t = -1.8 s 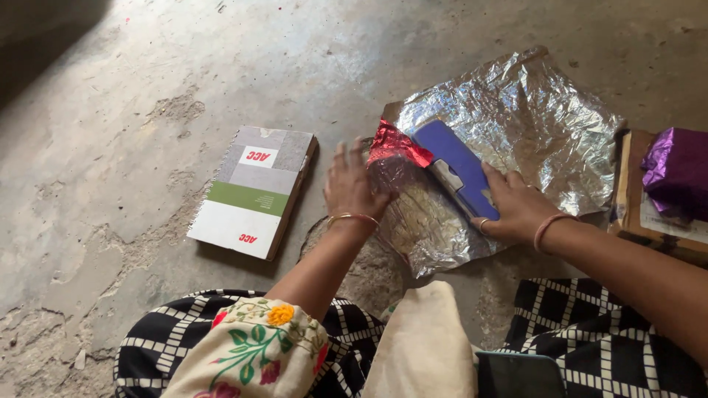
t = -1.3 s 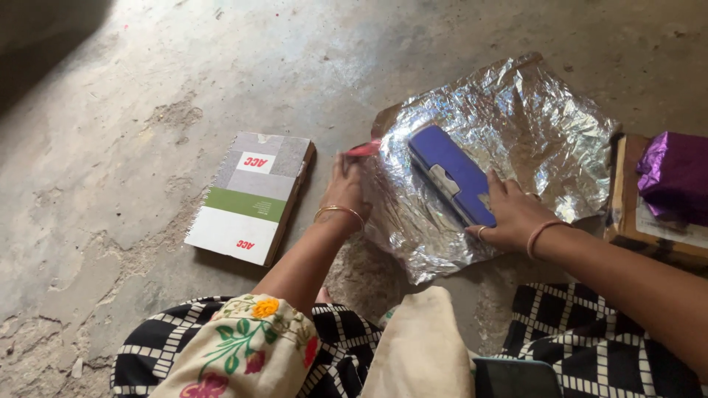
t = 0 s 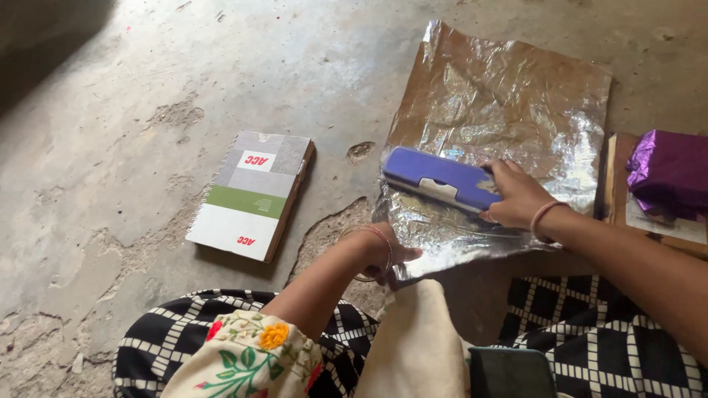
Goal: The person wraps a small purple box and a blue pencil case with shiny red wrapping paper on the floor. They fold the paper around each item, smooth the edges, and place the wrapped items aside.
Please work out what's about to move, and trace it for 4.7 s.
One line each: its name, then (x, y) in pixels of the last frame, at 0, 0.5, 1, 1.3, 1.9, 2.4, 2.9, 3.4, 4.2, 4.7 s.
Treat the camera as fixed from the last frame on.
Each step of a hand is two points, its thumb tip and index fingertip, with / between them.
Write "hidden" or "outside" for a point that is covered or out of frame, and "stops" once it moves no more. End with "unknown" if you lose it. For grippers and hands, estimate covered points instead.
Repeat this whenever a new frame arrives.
blue pencil case: (445, 182) (439, 180) (441, 182) (443, 179) (438, 189) (439, 191) (435, 196) (437, 199) (444, 202) (437, 204)
red and silver foil wrapping paper: (496, 149) (496, 150) (498, 151) (497, 171) (466, 182) (455, 180) (459, 181) (460, 170) (463, 177) (469, 177)
left hand: (422, 255)/(394, 271) (396, 220)/(398, 187) (391, 216)/(397, 190) (388, 215)/(381, 189) (368, 209)/(361, 201) (374, 206)/(368, 201) (382, 209)/(338, 210) (375, 201)/(375, 186) (361, 201)/(367, 181) (382, 187)/(391, 177)
right hand: (481, 218)/(482, 167) (481, 221)/(482, 170) (474, 224)/(489, 177) (478, 217)/(489, 173) (480, 221)/(482, 172) (483, 221)/(479, 171) (478, 224)/(473, 172) (493, 227)/(473, 176) (509, 212)/(470, 166) (486, 216)/(461, 183)

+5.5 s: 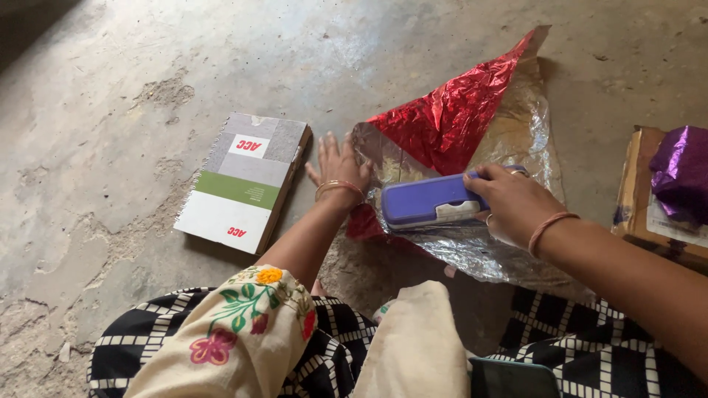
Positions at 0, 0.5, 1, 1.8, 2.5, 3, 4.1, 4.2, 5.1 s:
blue pencil case: (448, 200) (447, 202) (439, 203) (439, 195) (442, 201) (442, 196) (433, 184) (432, 183) (444, 185)
left hand: (369, 164)/(347, 133) (420, 165)/(434, 163) (416, 115)/(381, 84) (354, 206)/(375, 178) (378, 199)/(377, 189) (369, 195)/(370, 185) (379, 207)/(368, 171) (374, 209)/(363, 169) (394, 208)/(406, 185)
right hand: (484, 214)/(465, 180) (479, 202)/(461, 188) (483, 204)/(458, 193) (478, 213)/(456, 188) (472, 225)/(466, 170) (480, 215)/(476, 165) (481, 191)/(491, 162) (483, 193)/(492, 160) (500, 217)/(499, 167)

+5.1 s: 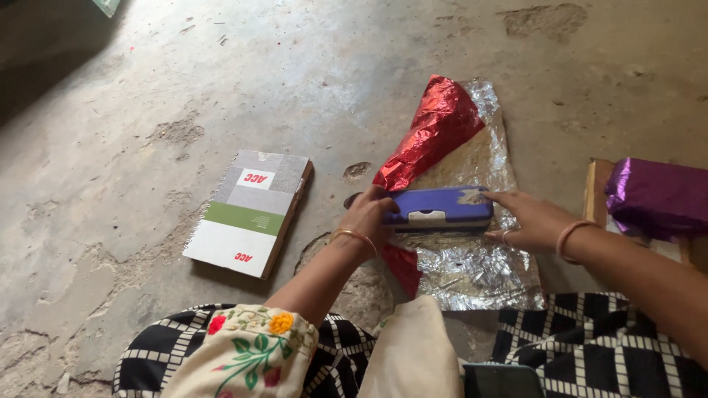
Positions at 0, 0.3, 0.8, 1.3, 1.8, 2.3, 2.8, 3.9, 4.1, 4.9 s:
red and silver foil wrapping paper: (456, 193) (456, 193) (452, 195) (426, 174) (431, 166) (443, 169) (438, 168) (441, 194) (443, 194) (434, 194)
left hand: (386, 231)/(397, 209) (384, 248)/(400, 216) (381, 265)/(395, 236) (346, 189)/(342, 193) (358, 174)/(327, 155) (401, 219)/(410, 201) (394, 226)/(404, 196) (400, 263)/(415, 214) (420, 219)/(410, 197) (370, 213)/(344, 199)
right hand: (487, 240)/(485, 193) (476, 242)/(468, 197) (458, 232)/(456, 200) (472, 232)/(466, 206) (509, 177)/(503, 164) (506, 159)/(508, 144) (464, 238)/(448, 189) (458, 243)/(439, 211) (460, 245)/(440, 217) (466, 245)/(438, 221)

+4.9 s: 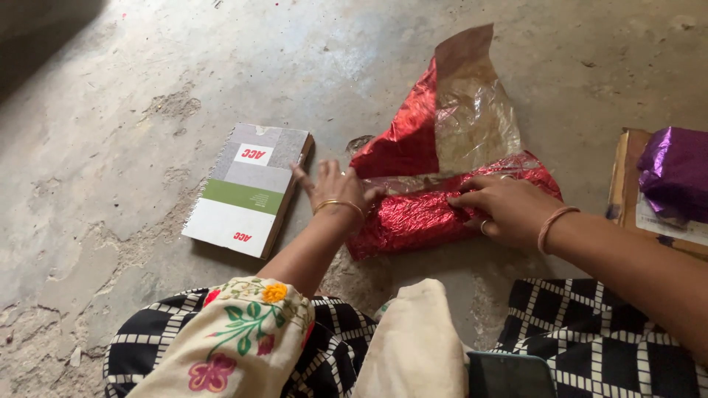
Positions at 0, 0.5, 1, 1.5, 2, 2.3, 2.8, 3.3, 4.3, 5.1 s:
red and silver foil wrapping paper: (445, 171) (450, 171) (440, 172) (440, 175) (443, 173) (435, 161) (432, 164) (438, 166) (426, 160) (430, 163)
left hand: (377, 192)/(350, 178) (384, 159)/(383, 150) (344, 175)/(310, 159) (394, 187)/(380, 156) (372, 148)/(359, 140) (324, 135)/(335, 149) (330, 140)/(313, 148) (377, 180)/(366, 180) (425, 244)/(424, 194) (426, 245)/(419, 196)
right hand: (479, 225)/(448, 199) (480, 226)/(448, 197) (473, 230)/(448, 200) (473, 233)/(447, 202) (474, 231)/(446, 200) (474, 232)/(446, 200) (473, 232)/(448, 201) (472, 232)/(448, 198) (475, 229)/(461, 179) (462, 249)/(466, 180)

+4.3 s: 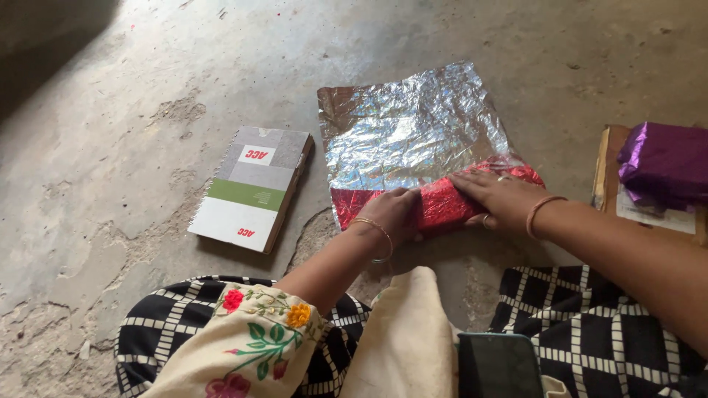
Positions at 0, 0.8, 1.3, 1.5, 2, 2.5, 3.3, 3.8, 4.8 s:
red and silver foil wrapping paper: (420, 158) (423, 161) (422, 155) (424, 150) (430, 151) (429, 154) (426, 149) (429, 155) (436, 155)
left hand: (421, 240)/(418, 192) (421, 240)/(414, 193) (402, 230)/(412, 195) (402, 216)/(408, 179) (402, 221)/(412, 171) (343, 213)/(339, 185) (439, 224)/(408, 170) (389, 199)/(349, 184) (466, 238)/(437, 175)
right hand: (468, 225)/(454, 176) (456, 244)/(458, 177) (491, 222)/(479, 173) (483, 218)/(480, 169) (483, 225)/(482, 183) (484, 229)/(479, 182) (481, 226)/(476, 180) (483, 229)/(478, 183) (539, 193)/(531, 166)

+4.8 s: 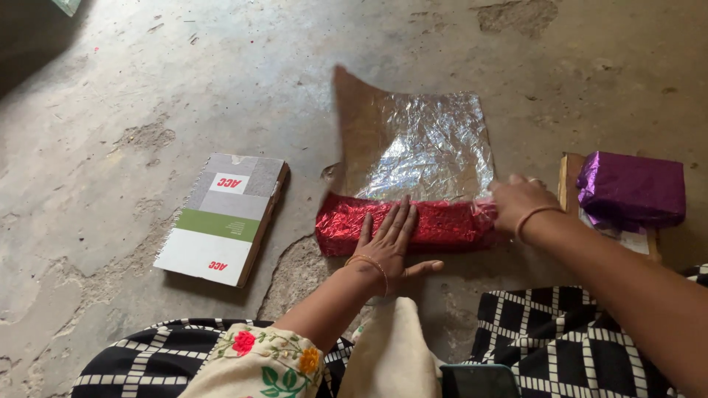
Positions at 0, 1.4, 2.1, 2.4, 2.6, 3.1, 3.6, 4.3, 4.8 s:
red and silver foil wrapping paper: (409, 182) (426, 185) (422, 184) (422, 182) (421, 183) (422, 182) stops
right hand: (507, 220)/(498, 194) (501, 151)/(507, 152) (473, 214)/(513, 191) (489, 214)/(509, 197) (501, 198)/(516, 181) (510, 235)/(494, 199) (493, 186)/(512, 198) (505, 180)/(511, 183) (502, 187)/(504, 181)

